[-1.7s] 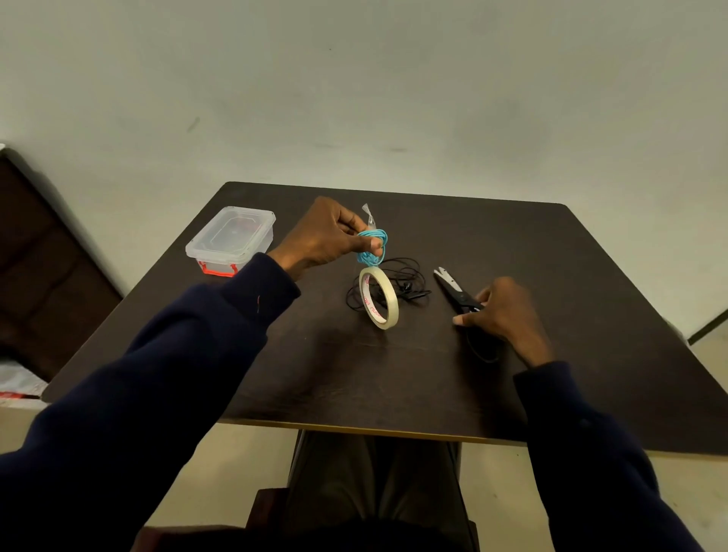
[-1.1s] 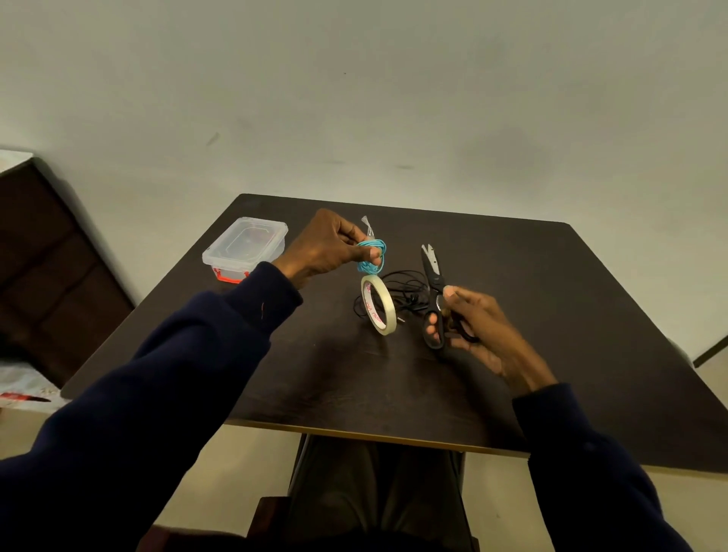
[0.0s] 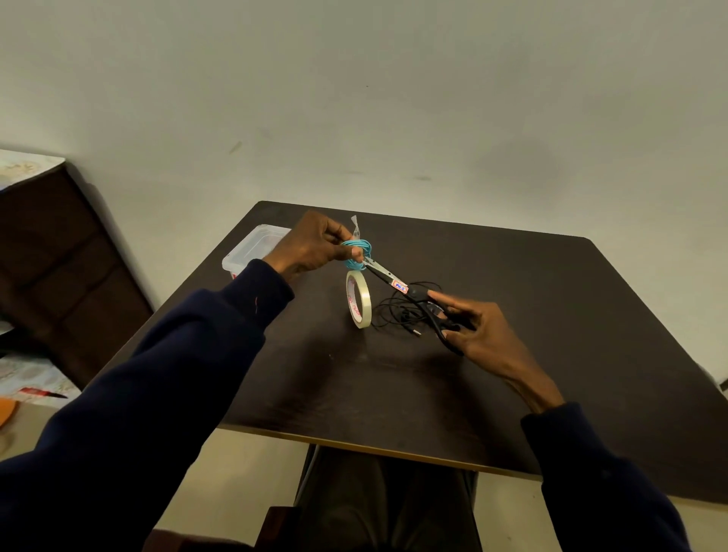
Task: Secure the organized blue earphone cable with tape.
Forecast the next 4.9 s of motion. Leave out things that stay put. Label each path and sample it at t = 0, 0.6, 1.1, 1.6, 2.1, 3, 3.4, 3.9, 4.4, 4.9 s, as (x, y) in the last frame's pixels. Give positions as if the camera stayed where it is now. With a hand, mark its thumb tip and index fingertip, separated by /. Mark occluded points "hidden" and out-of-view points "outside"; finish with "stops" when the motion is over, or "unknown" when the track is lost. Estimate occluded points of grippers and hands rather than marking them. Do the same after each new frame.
roll of clear tape: (358, 299) (357, 298) (354, 296) (348, 294) (351, 294) (345, 294) (343, 297) (343, 297) (348, 304) (376, 319)
black-handled scissors: (417, 296) (413, 284) (403, 281) (407, 276) (406, 282) (402, 276) (398, 277) (397, 277) (403, 283) (461, 321)
right hand: (442, 334)/(429, 289) (428, 318)/(426, 270) (424, 312)/(415, 270) (438, 301)/(421, 270) (435, 304)/(419, 274) (432, 298)/(414, 266) (431, 296)/(411, 267) (425, 298)/(411, 268) (434, 300)/(417, 274) (490, 346)/(474, 311)

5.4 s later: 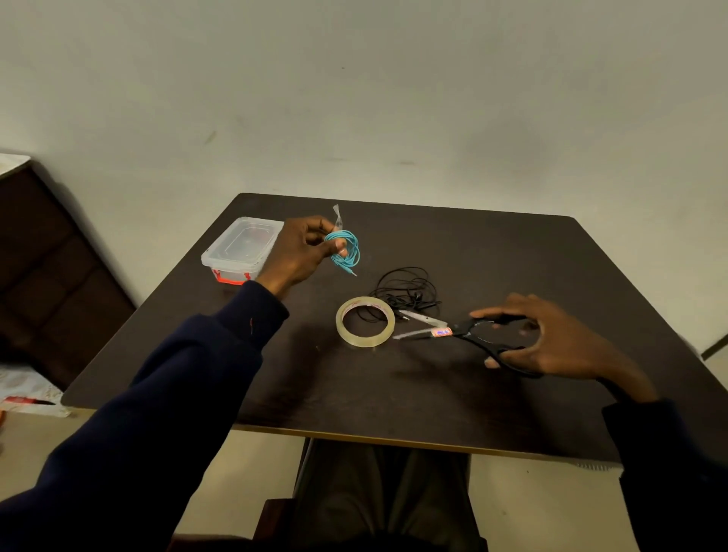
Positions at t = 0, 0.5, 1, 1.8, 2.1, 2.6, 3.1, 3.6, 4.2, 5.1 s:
blue earphone cable: (345, 249) (323, 253) (378, 246) (384, 248) (363, 254) (366, 255) (380, 261) (385, 277) (396, 284) (403, 289)
roll of clear tape: (365, 322) (365, 322) (365, 322) (365, 322) (364, 321) (475, 275) (506, 281) stops
black-handled scissors: (462, 331) (408, 338) (469, 292) (513, 310) stops
left hand: (343, 240)/(340, 234) (321, 243)/(316, 238) (380, 242)/(377, 238) (386, 244)/(384, 239) (365, 247)/(362, 242) (368, 249)/(365, 245) (381, 250)/(379, 250) (384, 256)/(385, 257) (392, 259)/(394, 254) (398, 275)/(397, 265)
right hand: (489, 365)/(472, 313) (434, 362)/(423, 323) (480, 323)/(494, 295) (475, 308)/(479, 291) (380, 341)/(368, 327) (490, 298)/(479, 288) (480, 283)/(482, 270) (383, 271)/(386, 240) (388, 262)/(390, 260) (418, 268)/(403, 266)

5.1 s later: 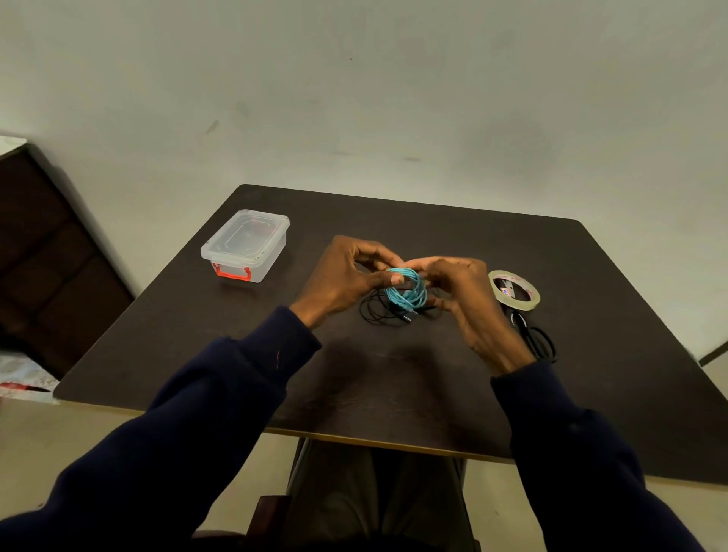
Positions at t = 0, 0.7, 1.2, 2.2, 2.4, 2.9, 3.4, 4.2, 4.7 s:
blue earphone cable: (406, 290) (403, 309) (403, 311) (408, 310) (409, 311) (406, 311) (399, 304) stops
left hand: (402, 276)/(401, 265) (404, 289)/(395, 275) (397, 278)/(396, 276) (399, 274)/(397, 273) (402, 282)/(398, 278) (394, 285)/(395, 295) (393, 275)/(389, 285) (390, 270)/(390, 280) (391, 286)/(386, 280)
right hand: (423, 269)/(407, 267) (406, 274)/(408, 271) (404, 274)/(405, 276) (404, 273)/(405, 273) (402, 274)/(405, 273) (398, 272)/(401, 274) (406, 278)/(403, 272) (395, 283)/(399, 270) (399, 285)/(403, 259)

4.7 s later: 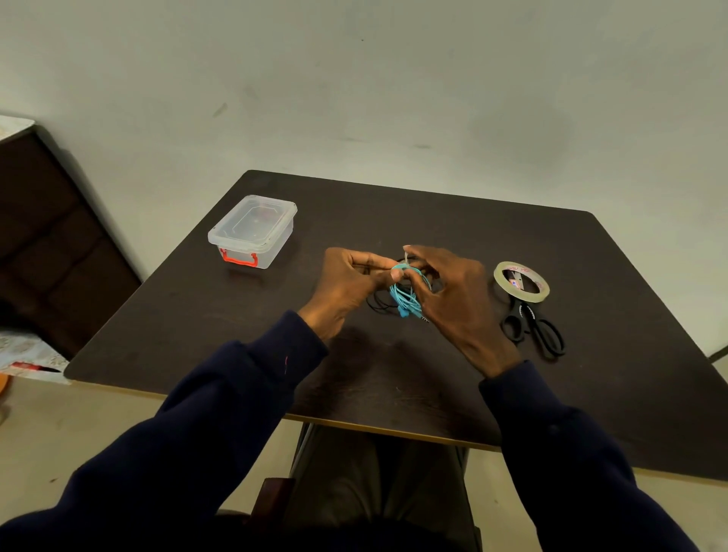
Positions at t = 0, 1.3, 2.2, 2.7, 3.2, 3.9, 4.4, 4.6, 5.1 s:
blue earphone cable: (407, 291) (400, 287) (430, 267) (425, 262) (370, 245) (362, 244) (434, 271) (444, 276) (448, 310)
clear plastic box with red latches: (255, 240) (255, 240) (255, 240) (255, 240) (253, 236) (295, 265) (373, 300) (382, 308) (388, 313)
clear plastic lid: (253, 223) (253, 223) (253, 223) (253, 223) (252, 220) (293, 250) (372, 287) (382, 295) (388, 302)
left hand: (400, 275)/(395, 268) (394, 263)/(386, 254) (390, 299)/(389, 263) (311, 239)/(290, 210) (264, 225)/(248, 212) (293, 255)/(282, 248) (372, 293)/(359, 275) (365, 275)/(332, 253) (362, 282)/(360, 256)
right hand: (408, 274)/(413, 247) (404, 262)/(401, 260) (437, 246)/(437, 245) (434, 239)/(434, 236) (376, 222)/(378, 220) (366, 222)/(368, 221) (441, 248)/(443, 246) (453, 254)/(454, 250) (449, 284)/(447, 286)

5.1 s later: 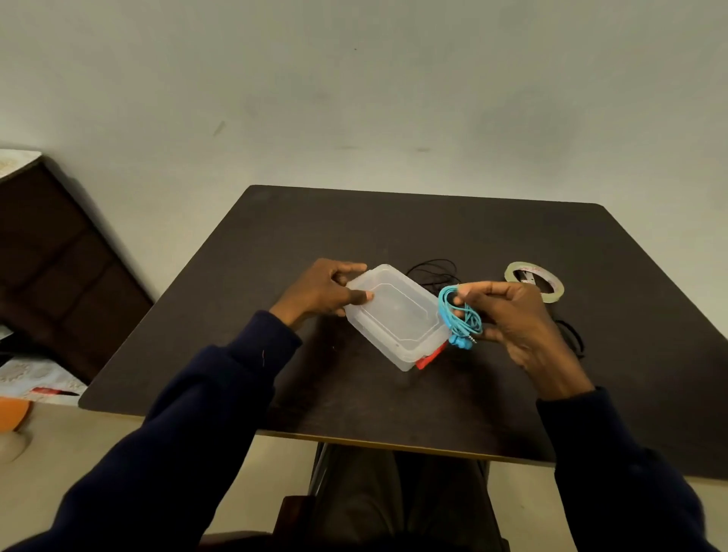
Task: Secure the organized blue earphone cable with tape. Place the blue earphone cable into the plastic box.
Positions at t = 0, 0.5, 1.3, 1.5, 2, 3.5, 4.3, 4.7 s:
blue earphone cable: (460, 318) (472, 299) (486, 275) (462, 283) (429, 323) (447, 329) stops
clear plastic box with red latches: (398, 324) (416, 329) (418, 326) (418, 326) (418, 326) (418, 326) (418, 326) (424, 324)
clear plastic lid: (397, 313) (416, 314) (412, 287) (359, 254) (315, 285) (320, 304) stops
left hand: (370, 293)/(366, 266) (388, 308)/(361, 296) (404, 322)/(400, 266) (361, 271)/(359, 250) (289, 268)/(309, 268) (442, 330)/(439, 321) (422, 319)/(423, 301) (366, 306)/(371, 304)
right hand: (459, 291)/(457, 293) (471, 271)/(471, 275) (489, 249)/(488, 250) (465, 256)/(466, 256) (433, 300)/(435, 303) (444, 299)/(445, 299) (462, 307)/(464, 295) (471, 309)/(479, 302)

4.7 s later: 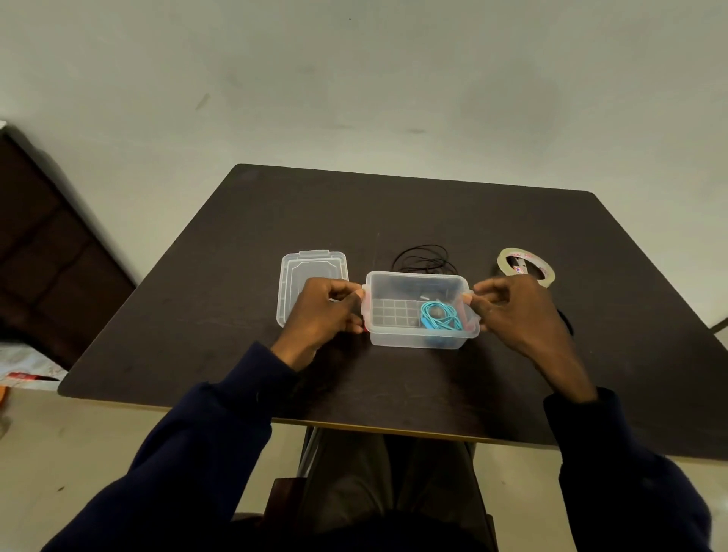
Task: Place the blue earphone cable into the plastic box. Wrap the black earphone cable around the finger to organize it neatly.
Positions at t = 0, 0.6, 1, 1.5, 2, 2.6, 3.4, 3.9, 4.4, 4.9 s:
blue earphone cable: (440, 316) (421, 319) (369, 312) (338, 263) (353, 243) (419, 232) stops
clear plastic box with red latches: (420, 310) (398, 312) (342, 304) (315, 253) (332, 234) (402, 222) stops
clear plastic lid: (313, 287) (311, 289) (253, 283) (236, 279) (252, 254) (331, 225) stops
black earphone cable: (423, 262) (423, 262) (423, 262) (423, 262) (423, 262) (423, 262) (423, 262) (409, 277) (406, 269) (408, 264)
left hand: (360, 291)/(365, 289) (301, 303)/(298, 287) (228, 297)/(237, 284) (210, 300)/(223, 287) (267, 268)/(249, 262) (341, 253)/(322, 228) (335, 265)/(332, 245) (403, 313)/(396, 284) (381, 278)/(388, 266) (396, 281)/(399, 273)
right hand: (465, 295)/(473, 287) (442, 306)/(445, 296) (387, 296)/(392, 288) (354, 247)/(362, 248) (366, 226)/(374, 229) (434, 216)/(442, 218) (432, 279)/(439, 262) (433, 307)/(413, 281) (383, 319)/(384, 297) (407, 277)/(404, 265)

